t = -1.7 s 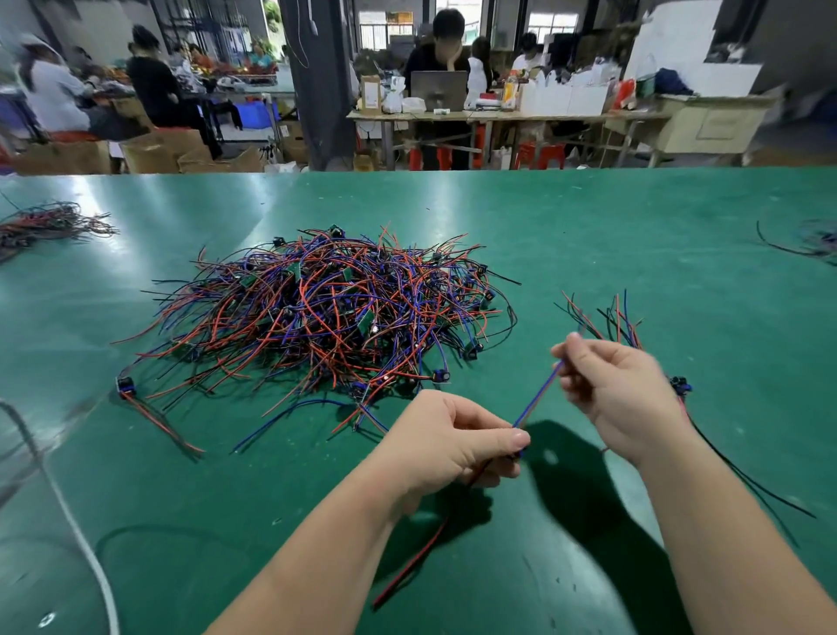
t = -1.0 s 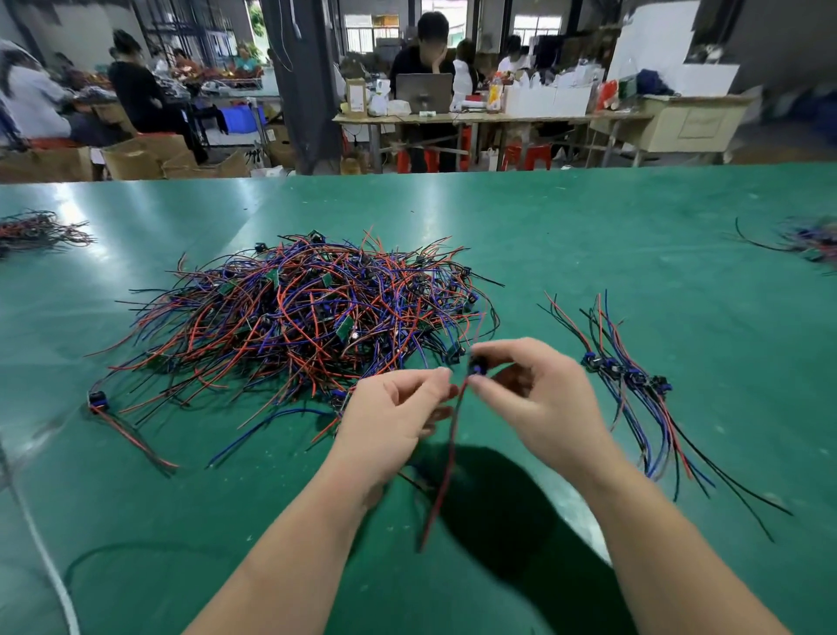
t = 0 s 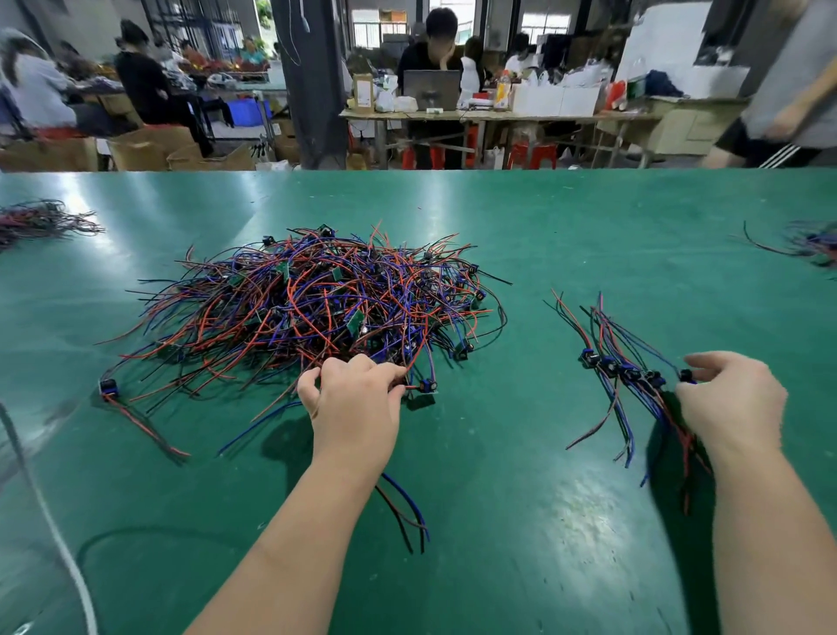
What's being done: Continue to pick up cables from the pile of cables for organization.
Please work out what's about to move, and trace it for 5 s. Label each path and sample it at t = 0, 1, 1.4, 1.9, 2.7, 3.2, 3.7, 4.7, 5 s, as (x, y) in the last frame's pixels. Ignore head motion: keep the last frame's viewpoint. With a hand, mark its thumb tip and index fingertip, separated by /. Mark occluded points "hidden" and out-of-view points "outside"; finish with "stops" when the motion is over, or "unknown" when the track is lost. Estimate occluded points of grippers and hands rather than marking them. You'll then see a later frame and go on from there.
small circuit module with colored wires: (687, 376) (707, 323) (687, 365) (678, 380) stops
small circuit module with colored wires: (426, 386) (428, 387) (424, 383) (411, 380) (427, 320) (497, 363) (497, 403) (462, 357) (483, 365)
left hand: (403, 376)/(402, 361) (399, 386)/(407, 365) (395, 378)/(397, 358) (385, 375)/(379, 367) (417, 338)/(410, 349) (499, 401)/(485, 412) (505, 413)/(495, 409) (458, 363)/(463, 355) (493, 383)/(480, 383)
right hand: (692, 391)/(684, 363) (717, 344)/(707, 331) (721, 399)/(696, 374) (696, 395)/(680, 368) (488, 382)/(479, 363) (516, 343)/(481, 346) (481, 390)/(482, 376) (479, 430)/(476, 397) (493, 375)/(488, 372)

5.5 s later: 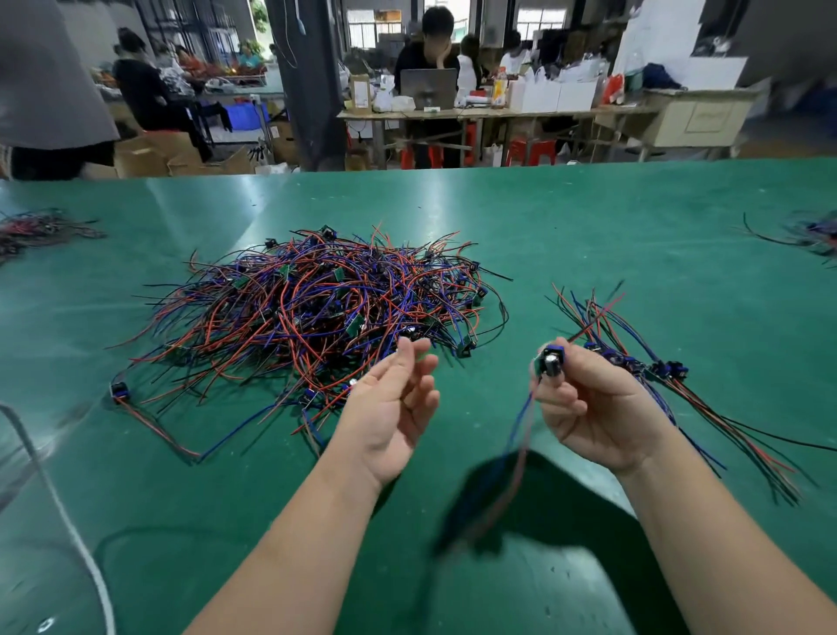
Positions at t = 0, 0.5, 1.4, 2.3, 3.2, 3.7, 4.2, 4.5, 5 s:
small circuit module with colored wires: (551, 360) (489, 425) (540, 352) hidden hidden hidden (592, 353) stops
small circuit module with colored wires: hidden hidden hidden (383, 368) (481, 432) (474, 386) (479, 375) (496, 394) (514, 432)
left hand: (413, 342)/(433, 347) (504, 418)/(494, 428) (461, 362)/(474, 385) (386, 373)/(403, 355) (437, 345)/(438, 313) (475, 366)/(511, 375) (479, 371)/(503, 380) (494, 390)/(510, 403) (527, 430)/(527, 439)
right hand: (565, 357)/(551, 367) (505, 373)/(515, 383) (528, 363)/(525, 340) (542, 363)/(533, 356) (529, 340)/(516, 336) (547, 319)/(540, 312) (503, 393)/(467, 364) (499, 386)/(471, 382) (569, 326)/(584, 334)

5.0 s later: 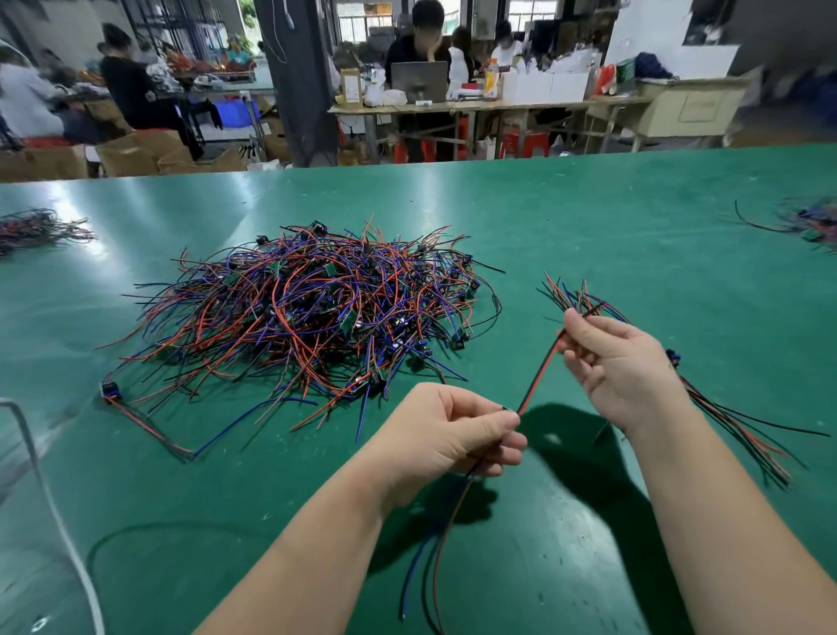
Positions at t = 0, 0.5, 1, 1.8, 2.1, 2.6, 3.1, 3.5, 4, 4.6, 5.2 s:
small circuit module with colored wires: (506, 422) (484, 373) (480, 356) (515, 454) (507, 472) (454, 395) (557, 337) (570, 362) (574, 357) (574, 357) hidden
small circuit module with colored wires: hidden hidden hidden hidden hidden hidden (420, 348) (420, 348) (450, 374) (451, 339) (464, 361)
left hand: (518, 419)/(518, 428) (480, 370)/(498, 372) (485, 377)/(478, 368) (536, 465)/(522, 476) (520, 478)/(505, 477) (471, 374)/(450, 389) (453, 376)/(461, 384) (472, 413)/(463, 376) (504, 424)/(504, 409) (450, 348)/(445, 343) (477, 375)/(469, 359)
right hand: (559, 315)/(574, 323) (542, 334)/(536, 338) (494, 348)/(489, 339) (538, 334)/(548, 328) (597, 314)/(611, 311) (449, 409)/(460, 372) (545, 337)/(557, 332) (565, 355)/(570, 357) (468, 381)/(456, 375) (458, 390)/(457, 378) (484, 347)/(464, 343)

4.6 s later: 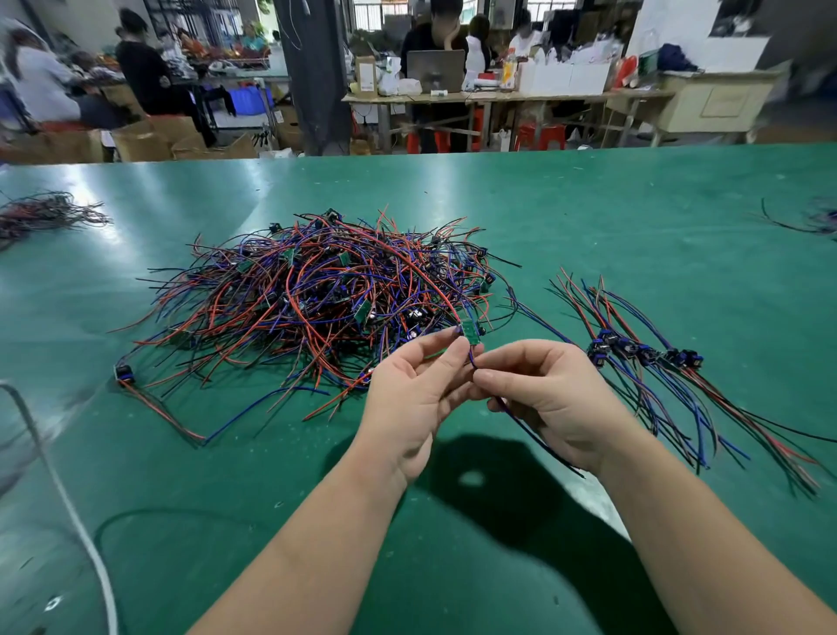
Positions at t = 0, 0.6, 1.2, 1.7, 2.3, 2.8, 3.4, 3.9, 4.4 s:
small circuit module with colored wires: (469, 333) (483, 356) (508, 391) (520, 448) (481, 352) (520, 395) (496, 409) (462, 371) (570, 351)
left hand: (468, 342)/(463, 337) (496, 371)/(488, 354) (507, 379)/(502, 380) (530, 448)/(521, 449) (480, 346)/(474, 347) (526, 382)/(533, 404) (517, 394)/(512, 415) (461, 347)/(466, 367) (474, 364)/(480, 395)
right hand: (477, 385)/(475, 373) (504, 342)/(484, 337) (494, 355)/(498, 363) (575, 314)/(570, 327) (493, 364)/(486, 347) (502, 360)/(502, 373) (609, 294)/(622, 294) (461, 390)/(457, 330) (569, 344)/(574, 342)

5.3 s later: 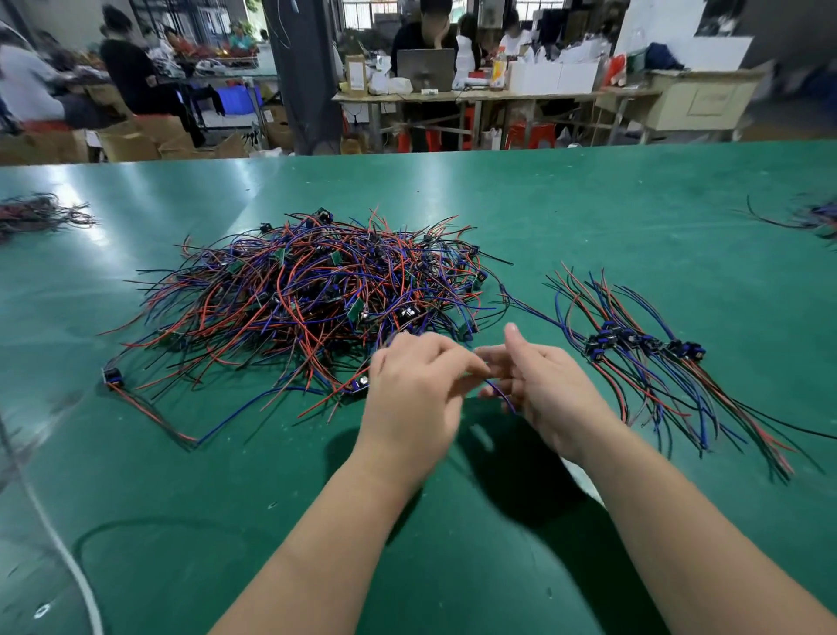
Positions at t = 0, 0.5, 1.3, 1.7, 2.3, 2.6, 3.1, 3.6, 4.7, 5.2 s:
loose blue wire: (497, 390) (495, 333) hidden hidden hidden hidden hidden hidden hidden hidden
small circuit module with colored wires: hidden hidden (374, 352) (391, 359) (508, 383) (467, 332) (466, 335) (519, 379) (519, 427) (507, 422)
left hand: (471, 381)/(486, 370) (474, 379)/(479, 367) (387, 373)/(396, 344) (405, 352)/(409, 345) (531, 391)/(533, 356) (432, 330)/(470, 353) (458, 339)/(470, 341) (525, 379)/(570, 380) (524, 422)/(524, 429) (513, 426)/(506, 427)
right hand: (498, 328)/(470, 360) (503, 377)/(481, 337) (486, 338)/(479, 313) (473, 399)/(453, 394) (502, 349)/(489, 334) (517, 371)/(495, 347) (472, 407)/(481, 407) (536, 347)/(494, 336) (564, 321)/(570, 321) (587, 310)/(594, 317)

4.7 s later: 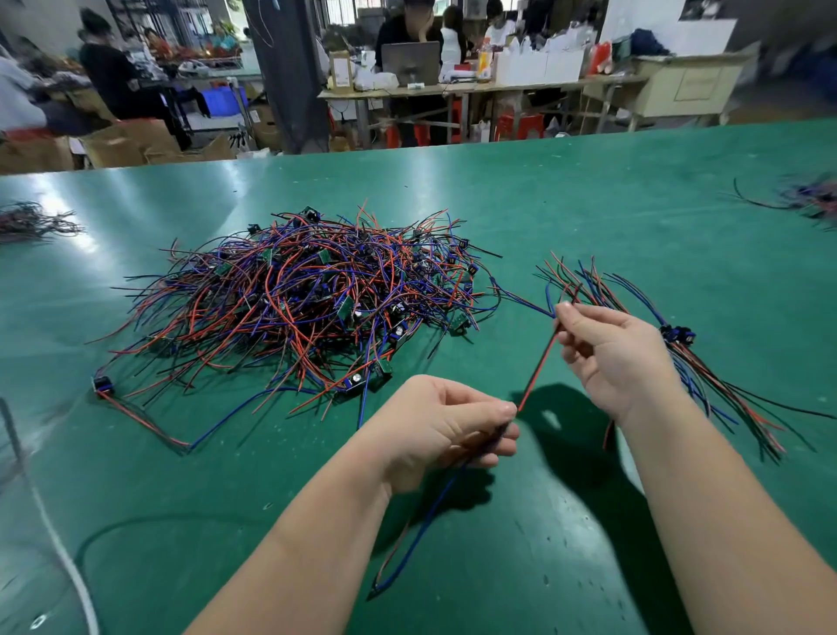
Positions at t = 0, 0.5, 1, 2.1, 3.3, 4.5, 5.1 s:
small circuit module with colored wires: (511, 418) (498, 413) (484, 412) (573, 343) (482, 424) (583, 348) (586, 337)
left hand: (516, 411)/(515, 419) (505, 417)/(498, 418) (497, 419)/(484, 412) (496, 365)/(514, 344) (514, 415)/(493, 429) (428, 376)/(433, 325) (465, 341)/(475, 337)
right hand: (553, 310)/(559, 309) (576, 298)/(583, 305) (591, 301)/(582, 311) (552, 294)/(541, 311) (599, 298)/(592, 300) (583, 345)/(572, 343) (488, 364)/(484, 306)

